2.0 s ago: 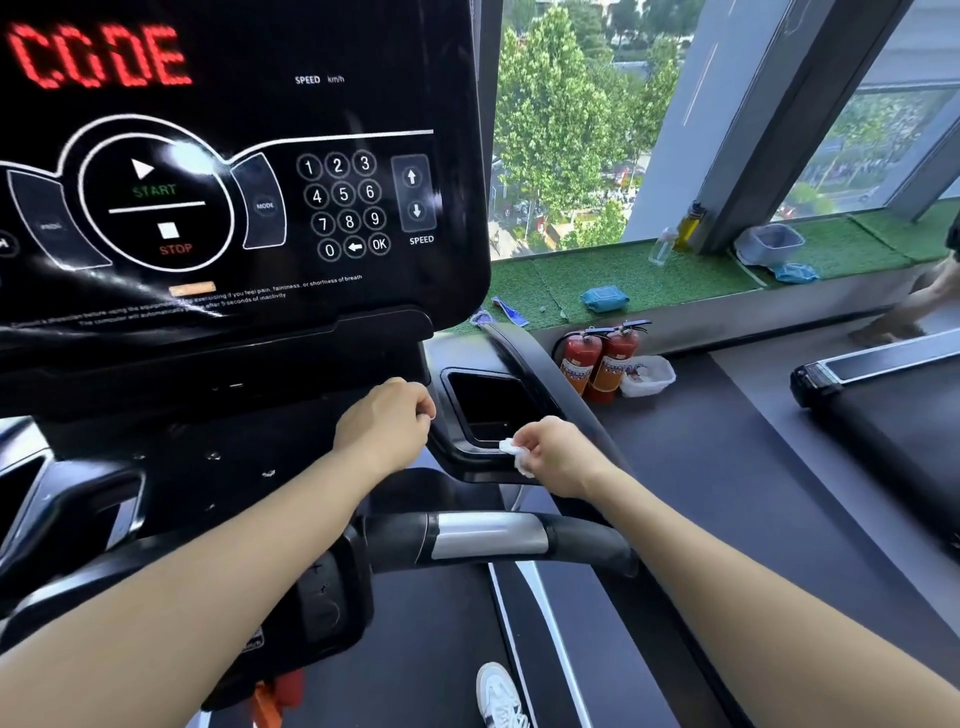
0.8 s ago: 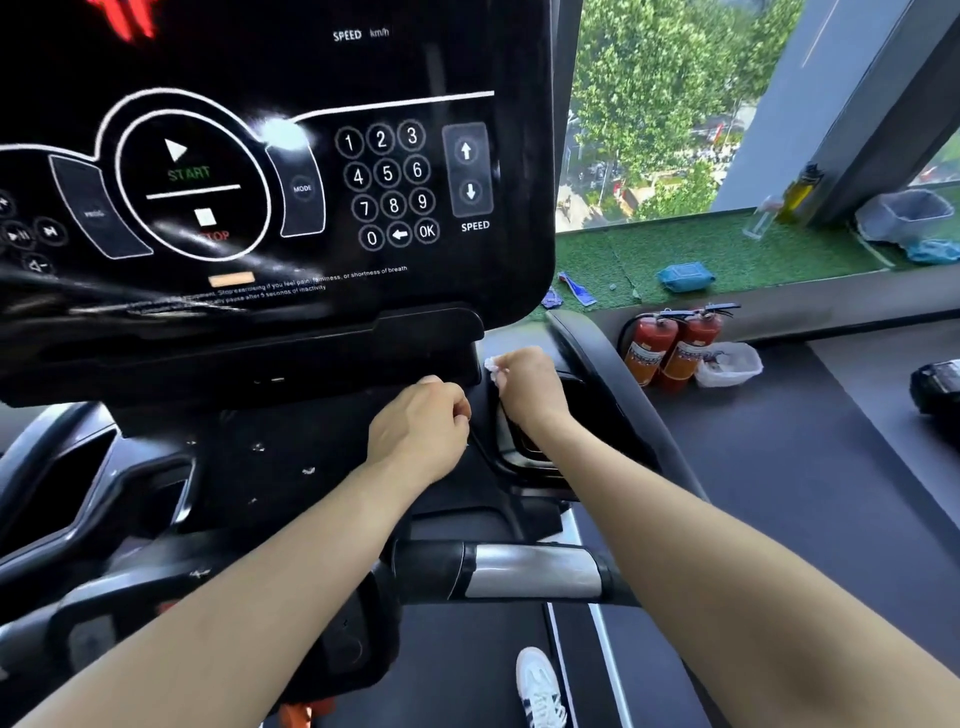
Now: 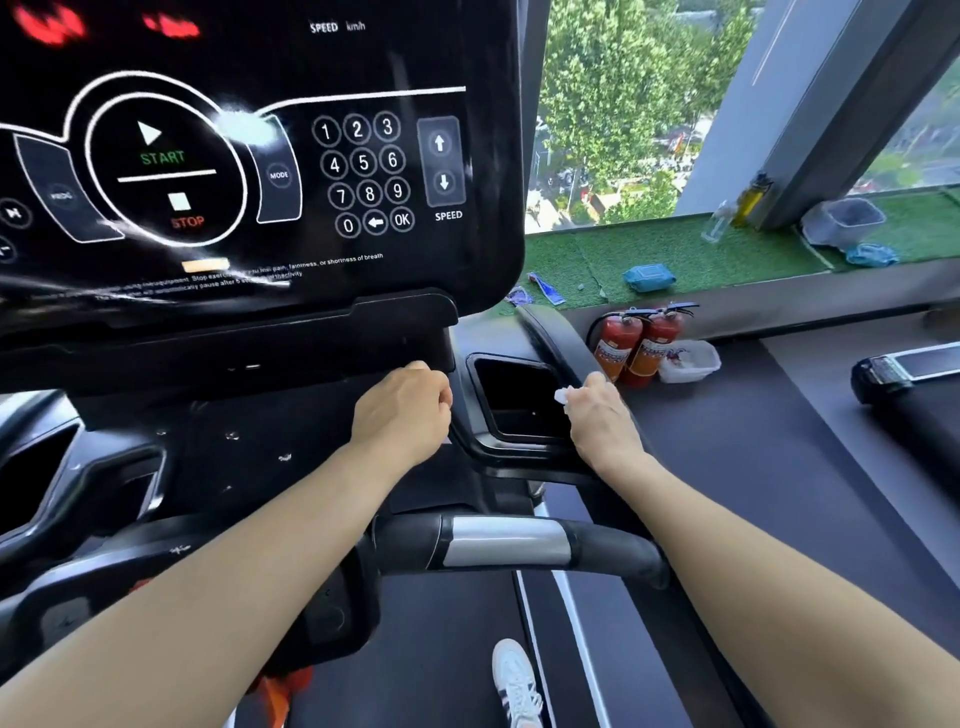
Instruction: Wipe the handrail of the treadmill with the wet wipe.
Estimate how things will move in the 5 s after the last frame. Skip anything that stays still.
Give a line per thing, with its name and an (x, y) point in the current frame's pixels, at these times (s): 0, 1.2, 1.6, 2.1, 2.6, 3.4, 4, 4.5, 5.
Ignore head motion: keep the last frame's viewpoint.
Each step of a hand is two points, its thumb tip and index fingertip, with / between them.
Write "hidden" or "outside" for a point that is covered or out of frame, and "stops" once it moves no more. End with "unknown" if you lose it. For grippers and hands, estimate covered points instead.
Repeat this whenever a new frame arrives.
white wet wipe: (564, 396) (455, 416) (427, 389) (456, 380) (456, 383) (410, 378) (425, 377) (370, 373) (368, 399)
left hand: (432, 390)/(445, 402) (367, 404)/(381, 407) (393, 400)/(415, 378) (462, 394)/(441, 406) (454, 400)/(437, 404) (402, 390)/(403, 401) (416, 393)/(413, 403) (352, 395)/(364, 396) (366, 406)/(366, 424)
right hand: (581, 400)/(561, 389) (461, 413)/(457, 399) (444, 387)/(433, 375) (510, 409)/(493, 396) (465, 427)/(469, 400) (458, 426)/(471, 400) (459, 423)/(468, 388) (420, 416)/(418, 383) (418, 414)/(414, 382)

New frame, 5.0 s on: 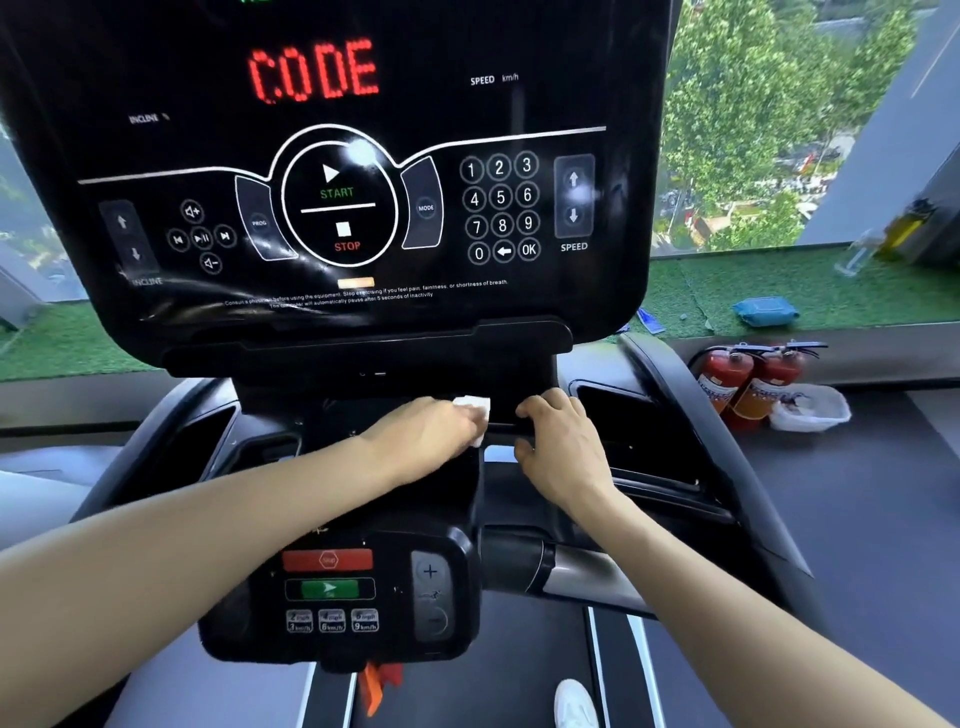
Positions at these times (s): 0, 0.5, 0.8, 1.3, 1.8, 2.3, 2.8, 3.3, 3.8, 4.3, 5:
white wet wipe: (475, 414) (465, 393) (444, 419) (445, 439) (446, 405) (440, 462) (434, 417) (458, 421) (437, 404) (442, 476) (391, 461)
left hand: (474, 422)/(471, 438) (465, 415)/(468, 408) (440, 433)/(451, 426) (439, 452)/(447, 455) (437, 411)/(429, 427) (428, 468)/(450, 464) (418, 434)/(429, 440) (444, 421)/(451, 429) (430, 421)/(448, 411) (428, 472)/(448, 478) (375, 466)/(398, 471)
right hand: (521, 435)/(519, 403) (513, 428)/(509, 397) (508, 427)/(502, 397) (489, 424)/(479, 394) (489, 425)/(478, 396) (486, 417)/(481, 392) (487, 431)/(491, 416) (488, 431)/(483, 419) (495, 423)/(484, 418) (499, 424)/(484, 418) (477, 422)/(467, 409)

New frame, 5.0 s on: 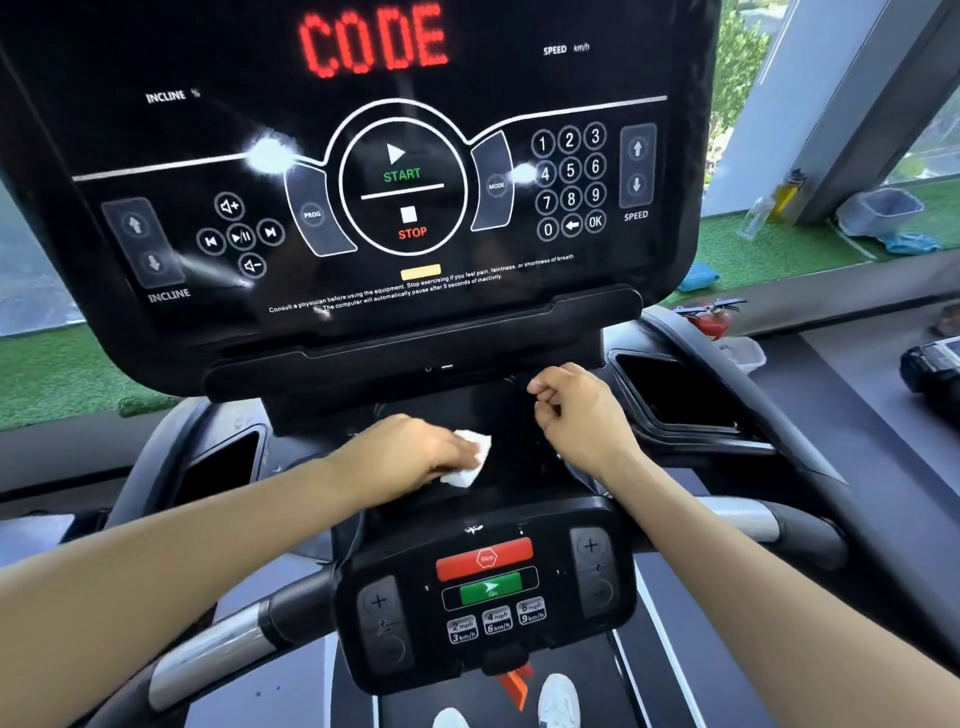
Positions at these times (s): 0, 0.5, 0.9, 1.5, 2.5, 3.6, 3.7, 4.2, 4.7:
white wet wipe: (470, 456) (470, 396) (491, 390) (473, 447) (474, 476) (453, 449) (443, 472) (431, 477) (435, 423)
left hand: (458, 464)/(475, 465) (458, 413)/(464, 416) (473, 414)/(483, 418) (447, 457)/(460, 468) (447, 489)/(450, 503) (451, 448)/(436, 461) (450, 508)/(431, 500) (420, 487)/(416, 487) (427, 434)/(426, 441)
right hand: (547, 402)/(531, 391) (539, 400)/(521, 392) (538, 404)/(520, 392) (535, 406)/(519, 399) (534, 408)/(519, 400) (493, 422)/(487, 403) (484, 423)/(479, 403) (481, 434)/(473, 414) (480, 428)/(472, 411)

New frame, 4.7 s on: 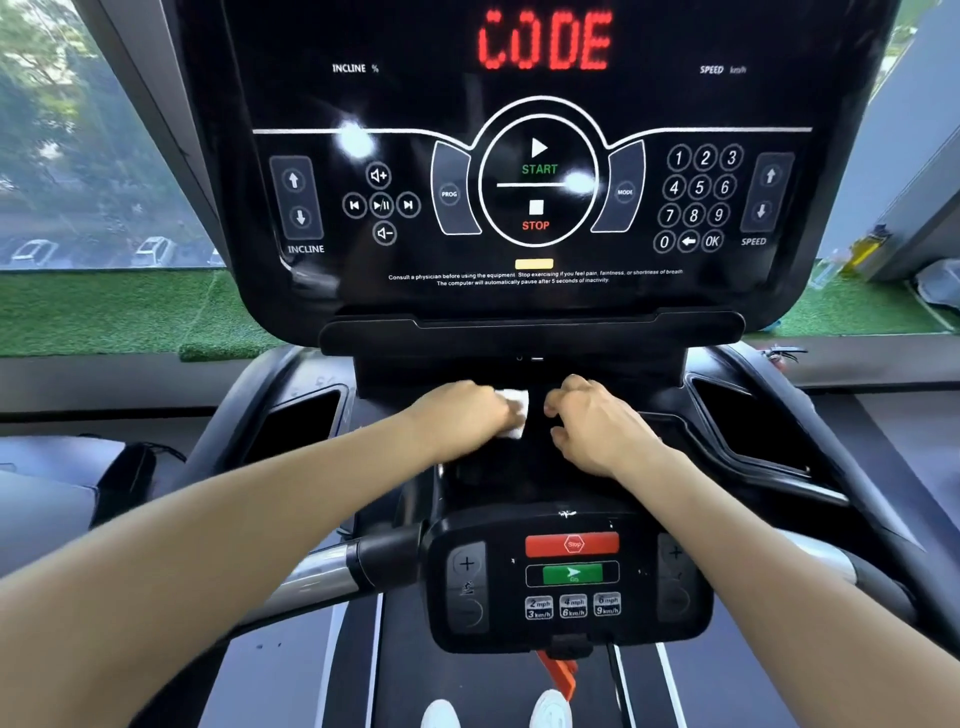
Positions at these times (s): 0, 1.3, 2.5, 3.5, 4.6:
white wet wipe: (513, 411) (484, 412) (482, 477) (486, 476) (482, 420)
left hand: (503, 420)/(502, 427) (494, 418)/(459, 430) (475, 462)/(482, 474) (477, 469)/(501, 481) (464, 407)/(481, 398)
right hand: (556, 423)/(548, 406) (551, 434)/(545, 426) (540, 433)/(531, 429) (536, 434)/(525, 424) (472, 403)/(469, 399)

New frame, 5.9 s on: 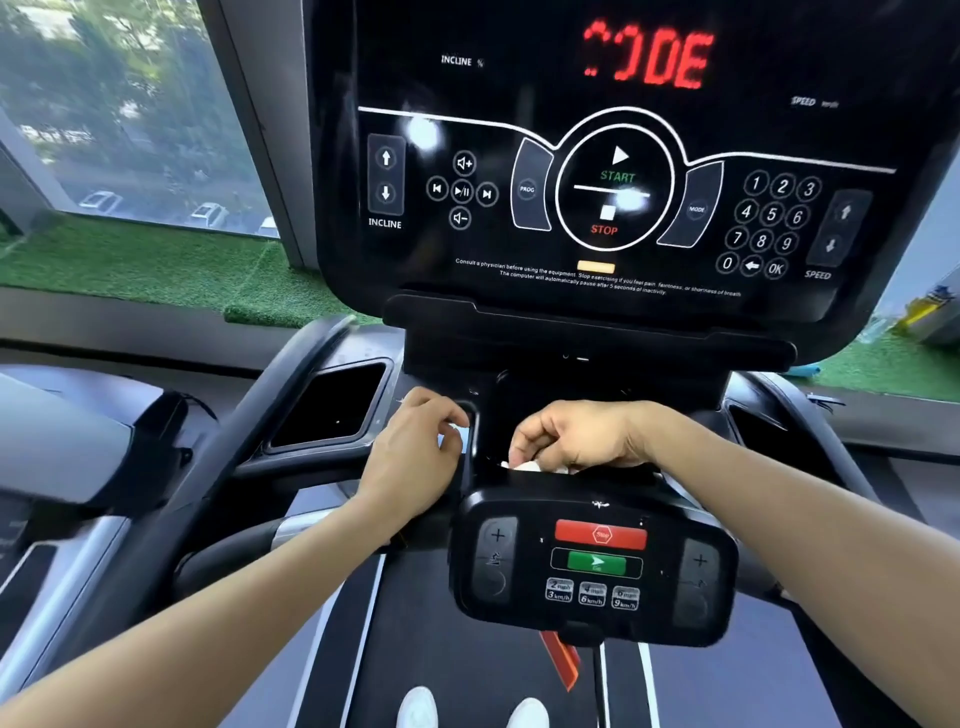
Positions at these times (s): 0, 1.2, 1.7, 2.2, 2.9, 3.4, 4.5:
white wet wipe: (528, 467) (506, 464) (498, 455) (519, 444) (497, 393) (470, 381) (480, 376)
left hand: (448, 423)/(466, 421) (446, 424)/(461, 412) (448, 423)/(462, 416) (447, 420)/(461, 416) (497, 404)/(497, 395) (458, 397)/(478, 386) (479, 396)/(485, 386)
right hand: (543, 471)/(515, 471) (513, 462)/(495, 465) (512, 447)/(477, 451) (525, 439)/(501, 447) (512, 397)/(491, 383) (534, 402)/(519, 397) (528, 405)/(513, 403)

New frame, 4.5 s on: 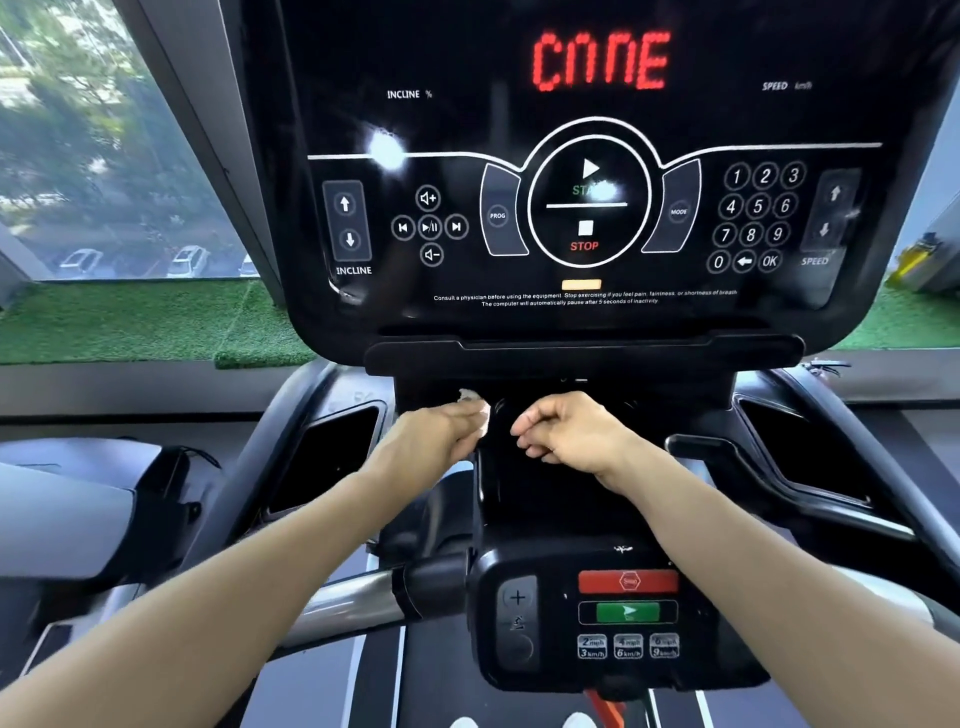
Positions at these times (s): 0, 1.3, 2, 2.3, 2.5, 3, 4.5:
white wet wipe: (477, 410) (399, 427) (392, 429) (391, 450) (393, 433) (395, 449) (374, 414)
left hand: (479, 431)/(484, 419) (408, 448)/(406, 456) (388, 433)/(390, 453) (386, 451)/(387, 470) (388, 436)/(395, 448) (391, 447)/(394, 462) (380, 425)/(381, 435)
right hand: (532, 436)/(515, 435) (489, 443)/(480, 424) (477, 447)/(458, 429) (473, 446)/(456, 428) (477, 451)/(456, 433) (477, 456)/(457, 443) (431, 458)/(413, 445)

